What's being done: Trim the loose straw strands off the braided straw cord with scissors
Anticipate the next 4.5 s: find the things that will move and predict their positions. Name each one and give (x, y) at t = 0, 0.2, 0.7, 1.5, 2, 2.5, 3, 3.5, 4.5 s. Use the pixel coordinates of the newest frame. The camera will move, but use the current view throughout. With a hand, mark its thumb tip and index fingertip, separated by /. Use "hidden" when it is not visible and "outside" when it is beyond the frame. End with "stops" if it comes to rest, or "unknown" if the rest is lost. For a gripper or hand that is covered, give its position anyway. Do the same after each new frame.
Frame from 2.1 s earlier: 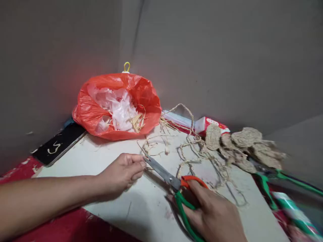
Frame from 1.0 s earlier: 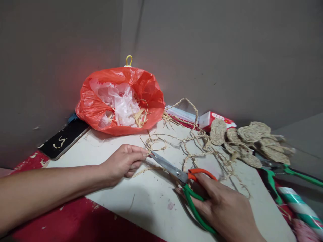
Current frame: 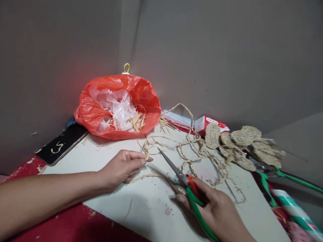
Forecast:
scissors with green and orange handles: (185, 182) (187, 181) (198, 185) (225, 181) (221, 177) (210, 175) (175, 181) (175, 179) (212, 182)
braided straw cord: (185, 152) (184, 153) (180, 170) (185, 189) (183, 186) (181, 168) (184, 160) (185, 159) (183, 173)
left hand: (148, 160)/(153, 163) (150, 162)/(153, 164) (161, 198)/(167, 210) (153, 203)/(152, 216) (159, 199)/(167, 202) (152, 167)/(152, 171) (145, 156)/(144, 158) (145, 159)/(147, 158) (148, 163)/(149, 162)
right hand: (181, 195)/(186, 185) (183, 194)/(185, 184) (173, 196)/(172, 190) (191, 186)/(199, 188) (189, 183)/(197, 183) (191, 181)/(193, 183) (178, 194)/(183, 185) (178, 192)/(184, 187) (189, 187)/(195, 191)

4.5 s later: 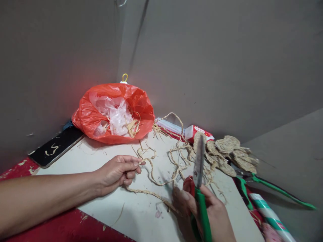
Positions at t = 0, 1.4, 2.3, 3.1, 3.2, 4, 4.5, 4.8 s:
scissors with green and orange handles: (197, 185) (171, 185) (174, 184) (211, 183) (230, 188) (198, 105) (213, 114) (201, 124)
braided straw cord: (173, 176) (178, 168) (176, 165) (171, 194) (179, 193) (161, 136) (173, 140) (173, 143)
left hand: (142, 166)/(143, 165) (142, 163)/(138, 169) (140, 160)/(145, 161) (141, 203)/(161, 196) (140, 196)/(160, 194) (152, 139)/(161, 157) (167, 148)/(166, 150) (163, 153)/(161, 157)
right hand: (178, 189)/(184, 194) (170, 195)/(178, 192) (168, 195)/(177, 194) (182, 185)/(187, 189) (193, 182)/(198, 190) (170, 120)/(179, 118) (189, 126)/(191, 124) (183, 131)/(185, 130)

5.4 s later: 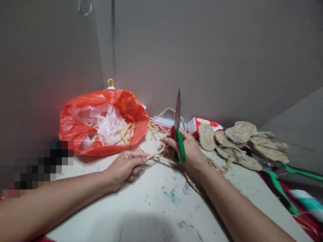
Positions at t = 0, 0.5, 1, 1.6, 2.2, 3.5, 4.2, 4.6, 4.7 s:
scissors with green and orange handles: (177, 127) (172, 129) (164, 157) (164, 156) (163, 158) (181, 144) (191, 143) (201, 141) (200, 142)
braided straw cord: (158, 153) (154, 146) (146, 158) (145, 156) (145, 157) (156, 164) (164, 166) stops
left hand: (149, 159)/(152, 159) (145, 152)/(150, 155) (140, 150)/(140, 152) (138, 145)/(135, 151) (137, 145)/(137, 148) (154, 169)/(161, 176) (160, 176)/(158, 181) (155, 173)/(158, 175) (156, 174)/(158, 174)
right hand: (162, 139)/(169, 136) (161, 138)/(169, 139) (164, 167)/(168, 158) (164, 165)/(173, 161) (162, 165)/(172, 163) (162, 158)/(170, 156) (167, 155)/(180, 154) (174, 151)/(186, 151) (172, 152)/(184, 152)

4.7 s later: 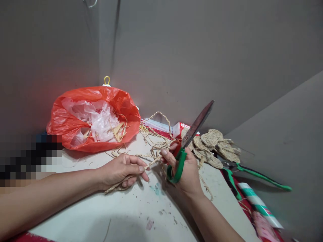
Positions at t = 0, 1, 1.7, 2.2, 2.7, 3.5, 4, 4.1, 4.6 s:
scissors with green and orange handles: (184, 143) (154, 153) (153, 153) (161, 147) (173, 143) (185, 140) (175, 143) (170, 146) (160, 151)
braided straw cord: (154, 162) (134, 159) (138, 164) (142, 164) (150, 162) (153, 163) (145, 154) (142, 157) (140, 165)
left hand: (147, 169)/(148, 170) (132, 142)/(133, 144) (132, 140)/(133, 138) (132, 140)/(134, 139) (146, 164)/(146, 179) (146, 168)/(151, 177) (143, 160)/(139, 160) (140, 153)/(136, 153) (134, 147)/(134, 144)
right hand: (162, 150)/(171, 151) (153, 161)/(159, 156) (153, 160)/(161, 159) (155, 156)/(162, 158) (155, 156)/(161, 153) (164, 152)/(169, 148) (159, 151)/(163, 152) (158, 153)/(163, 155) (163, 159)/(166, 151)

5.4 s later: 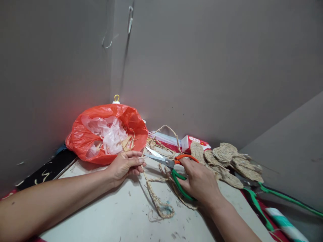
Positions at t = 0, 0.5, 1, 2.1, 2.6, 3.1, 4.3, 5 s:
scissors with green and orange handles: (171, 164) (168, 166) (180, 161) (200, 155) (199, 155) hidden (161, 168) (169, 164)
braided straw cord: (150, 179) (151, 180) (154, 182) (168, 174) (167, 174) (151, 174) (144, 174) (145, 175)
left hand: (144, 161)/(142, 156) (144, 159)/(140, 156) (147, 164)/(145, 162) (155, 180)/(156, 184) (157, 180)/(158, 179) (144, 159)/(143, 159) (143, 160)/(140, 161) (142, 159)/(139, 157)
right hand: (174, 171)/(177, 164) (173, 173)/(176, 169) (168, 168)/(174, 170) (178, 161)/(185, 161) (176, 162)/(184, 161) unknown

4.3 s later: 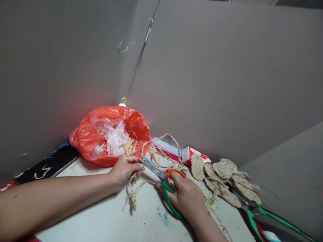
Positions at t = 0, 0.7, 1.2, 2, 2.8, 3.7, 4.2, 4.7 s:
scissors with green and orange handles: (162, 175) (170, 173) (165, 174) (169, 172) (177, 172) (172, 170) (162, 175) (162, 176)
braided straw cord: (147, 180) (148, 181) (147, 181) (148, 181) (153, 185) (151, 182) (148, 179) (148, 179)
left hand: (147, 166)/(144, 166) (146, 165)/(142, 162) (147, 165)/(146, 161) (146, 166)/(146, 159) (150, 173)/(148, 169) (147, 165)/(145, 167) (144, 163)/(142, 166) (145, 163)/(141, 166)
right hand: (163, 183)/(169, 180) (169, 181)/(172, 177) (166, 184)/(168, 175) (167, 180)/(172, 177) (165, 179)/(171, 180) (164, 178)/(171, 180) (163, 183)/(167, 177) (166, 184)/(168, 182)

